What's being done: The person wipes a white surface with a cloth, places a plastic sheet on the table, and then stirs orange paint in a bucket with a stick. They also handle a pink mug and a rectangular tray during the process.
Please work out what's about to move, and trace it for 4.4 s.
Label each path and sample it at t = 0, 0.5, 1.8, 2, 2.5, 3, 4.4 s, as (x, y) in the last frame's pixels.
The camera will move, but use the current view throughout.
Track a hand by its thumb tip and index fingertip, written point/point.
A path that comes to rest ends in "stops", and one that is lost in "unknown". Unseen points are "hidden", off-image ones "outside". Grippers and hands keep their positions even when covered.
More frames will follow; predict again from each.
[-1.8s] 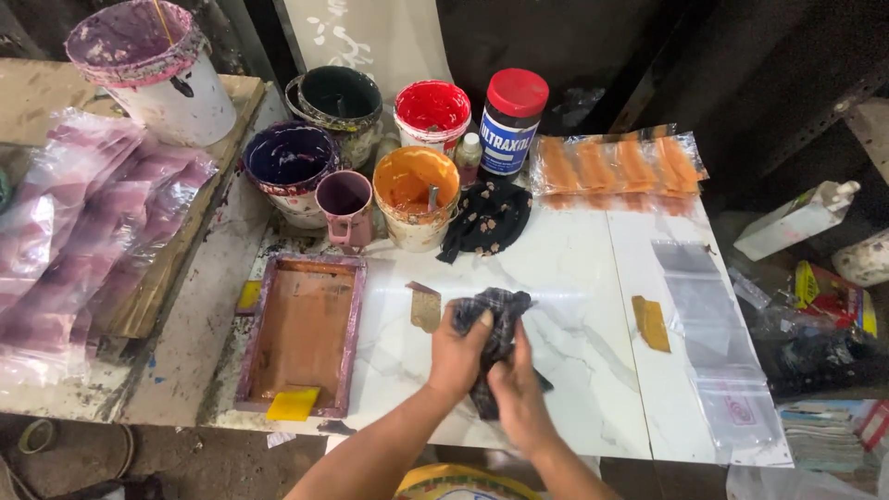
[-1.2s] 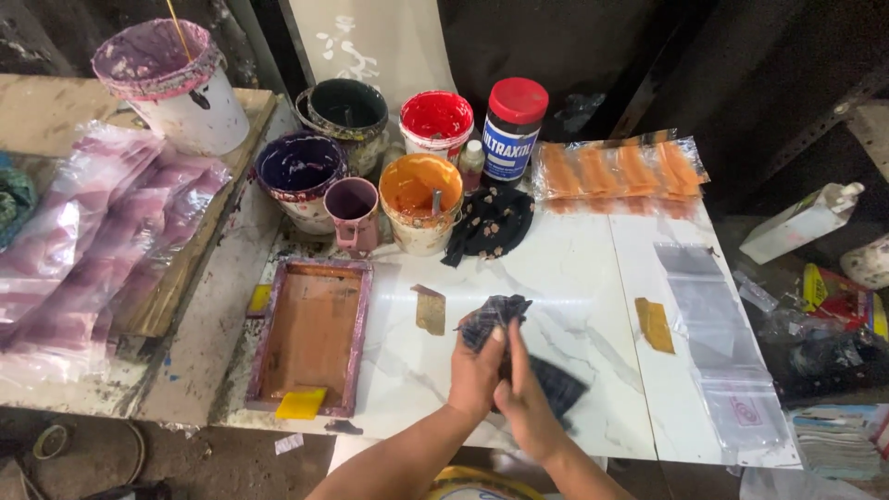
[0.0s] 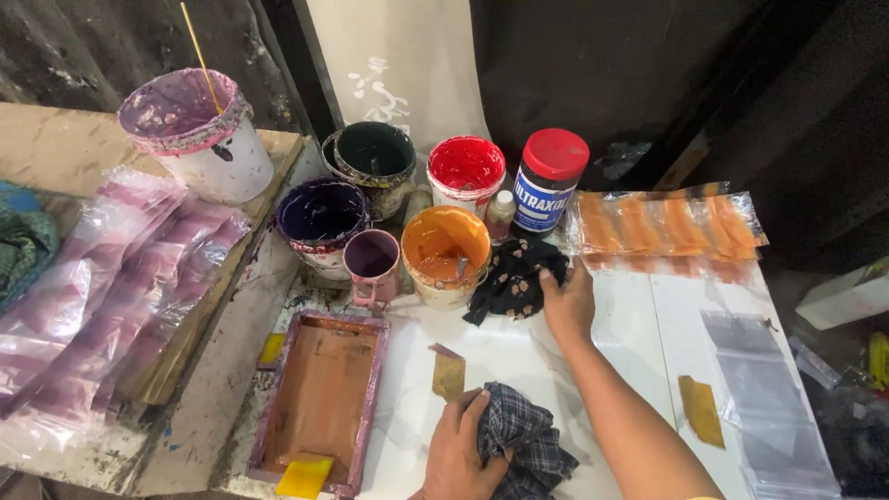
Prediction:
dark plaid cloth: (525, 439) (522, 436) (526, 261) (522, 268) (505, 284) (498, 295) (498, 295)
black cloth with peach pattern: (520, 278) (515, 282) (644, 304) (625, 295) (538, 234) (528, 256) (528, 256)
left hand: (507, 451)/(485, 393) (511, 449)/(486, 389) (537, 284)/(548, 252) (532, 302)/(539, 273) (545, 357)/(532, 309) (530, 431)/(516, 378) (530, 468)/(511, 403)
right hand: (546, 270)/(577, 256) (546, 280)/(551, 274) (703, 306)/(706, 307) (677, 292)/(680, 293) (550, 242)/(559, 213) (532, 302)/(554, 267) (497, 471)/(501, 410)

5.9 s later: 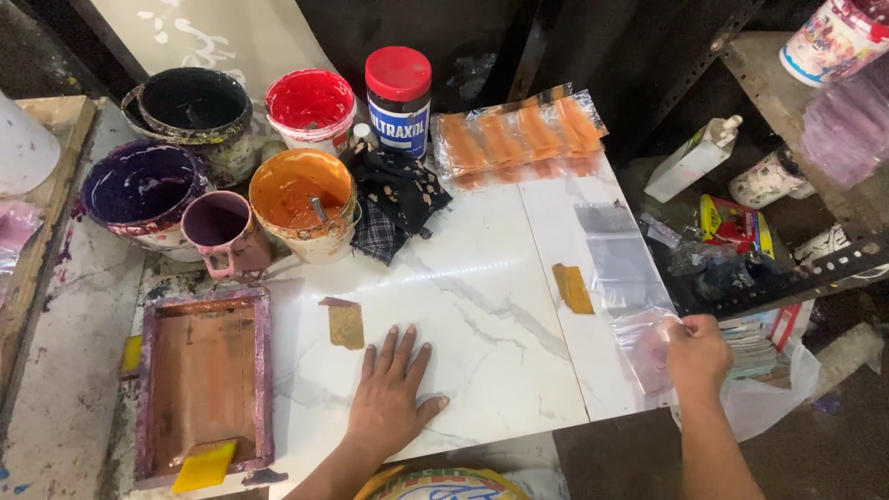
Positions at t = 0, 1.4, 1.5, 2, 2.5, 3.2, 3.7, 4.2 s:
clear plastic sheet: (635, 312) (634, 308) (634, 304) (638, 304) (634, 278) (638, 286) (638, 288) (630, 272)
left hand: (446, 397)/(427, 346) (446, 396)/(427, 346) (445, 397)/(427, 347) (446, 396)/(428, 347) (493, 371)/(474, 323) (609, 286)/(605, 292) (610, 282)/(598, 284) (589, 307)/(588, 306)
right hand: (677, 324)/(682, 327) (672, 275)/(668, 281) (672, 271)/(671, 278) (673, 270)/(671, 252) (660, 241)/(664, 221) (652, 261)/(655, 250) (658, 260)/(659, 247) (670, 254)/(663, 246)

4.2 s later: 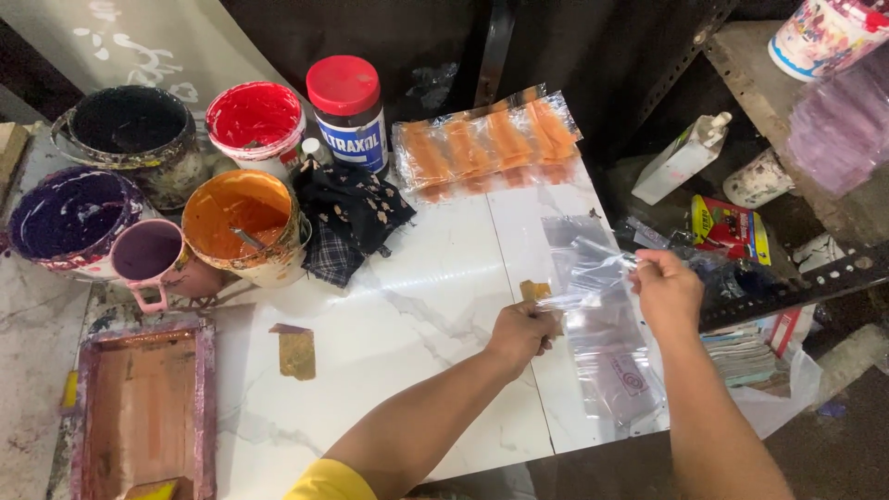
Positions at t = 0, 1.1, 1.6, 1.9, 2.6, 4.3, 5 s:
clear plastic sheet: (594, 289) (547, 278) (518, 311) (523, 356) (471, 356) (436, 356) (440, 345)
left hand: (554, 325)/(554, 323) (409, 391)/(412, 402) (396, 391)/(399, 397) (393, 393)/(396, 399) (363, 365)/(355, 347) (352, 379)/(349, 348) (352, 376)/(343, 342)
right hand: (640, 267)/(632, 258) (667, 137)/(668, 122) (660, 189)/(662, 172) (645, 295)/(637, 286) (650, 361)/(656, 343) outside/(509, 475) (477, 478)/(461, 473)

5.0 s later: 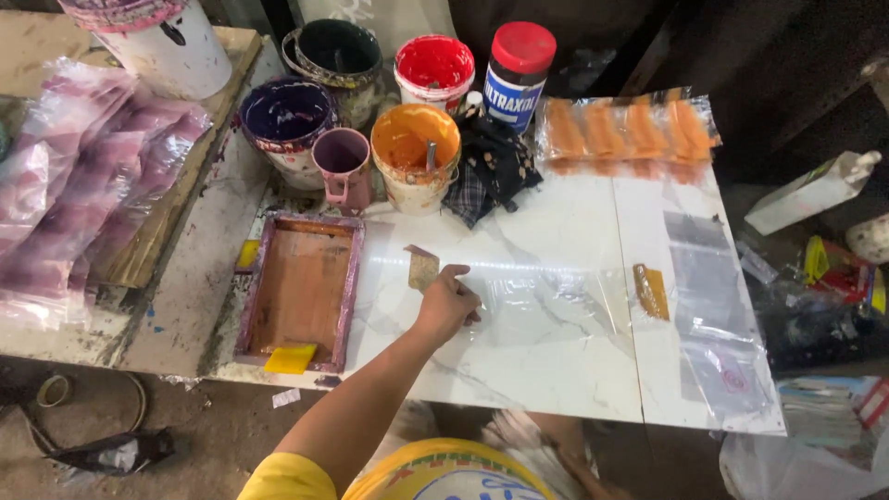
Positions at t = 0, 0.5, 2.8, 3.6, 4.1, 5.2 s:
clear plastic sheet: (556, 300) (553, 304) (540, 297) (536, 301) (540, 291) (537, 300)
left hand: (472, 306)/(465, 279) (473, 309)/(463, 279) (451, 296)/(436, 266) (448, 306)/(434, 278) (447, 285)/(435, 265) (438, 308)/(432, 301)
right hand: (530, 454)/(511, 448) (580, 482)/(576, 446) (614, 484)/(595, 473) (638, 323)/(642, 333) (655, 304)/(661, 297) (643, 324)/(646, 319)

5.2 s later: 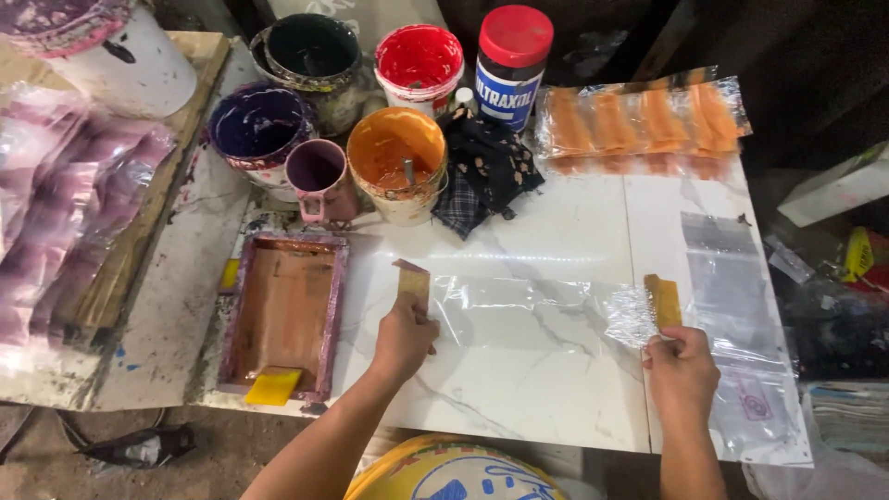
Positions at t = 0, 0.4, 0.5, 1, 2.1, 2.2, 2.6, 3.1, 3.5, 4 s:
right hand: (657, 340)/(661, 334) (656, 341)/(658, 336) (655, 342)/(658, 337) (656, 347)/(655, 339) (654, 355)/(655, 346) (655, 357)/(655, 347) (655, 356)/(657, 347) (655, 353)/(657, 345) (660, 359)/(656, 346) (663, 363)/(656, 348)

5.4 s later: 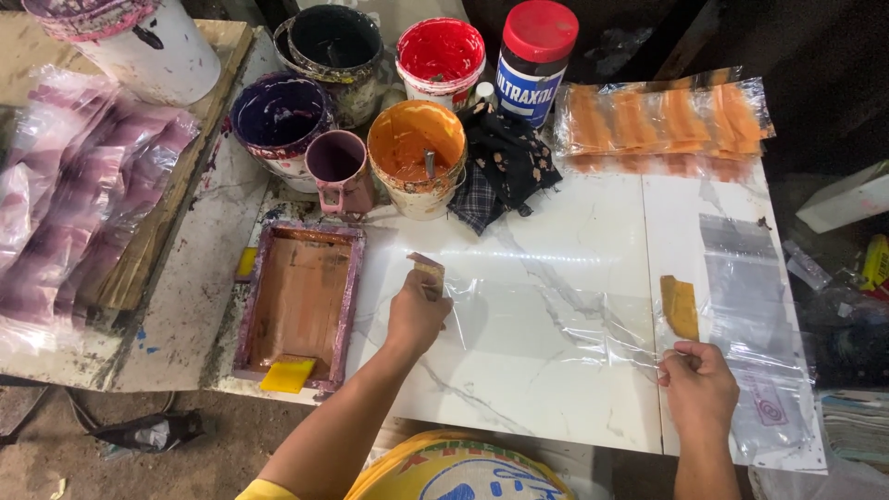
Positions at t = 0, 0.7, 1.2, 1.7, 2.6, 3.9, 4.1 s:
left hand: (444, 301)/(438, 290) (434, 276)/(435, 268) (484, 371)/(475, 334) (453, 347)/(453, 341) (449, 348)/(447, 341) (447, 330)/(440, 335) (445, 330)/(439, 335)
right hand: (673, 359)/(673, 348) (670, 359)/(671, 349) (669, 360)/(670, 351) (670, 365)/(669, 357) (672, 361)/(671, 354) (646, 328)/(633, 309) (644, 325)/(633, 307)

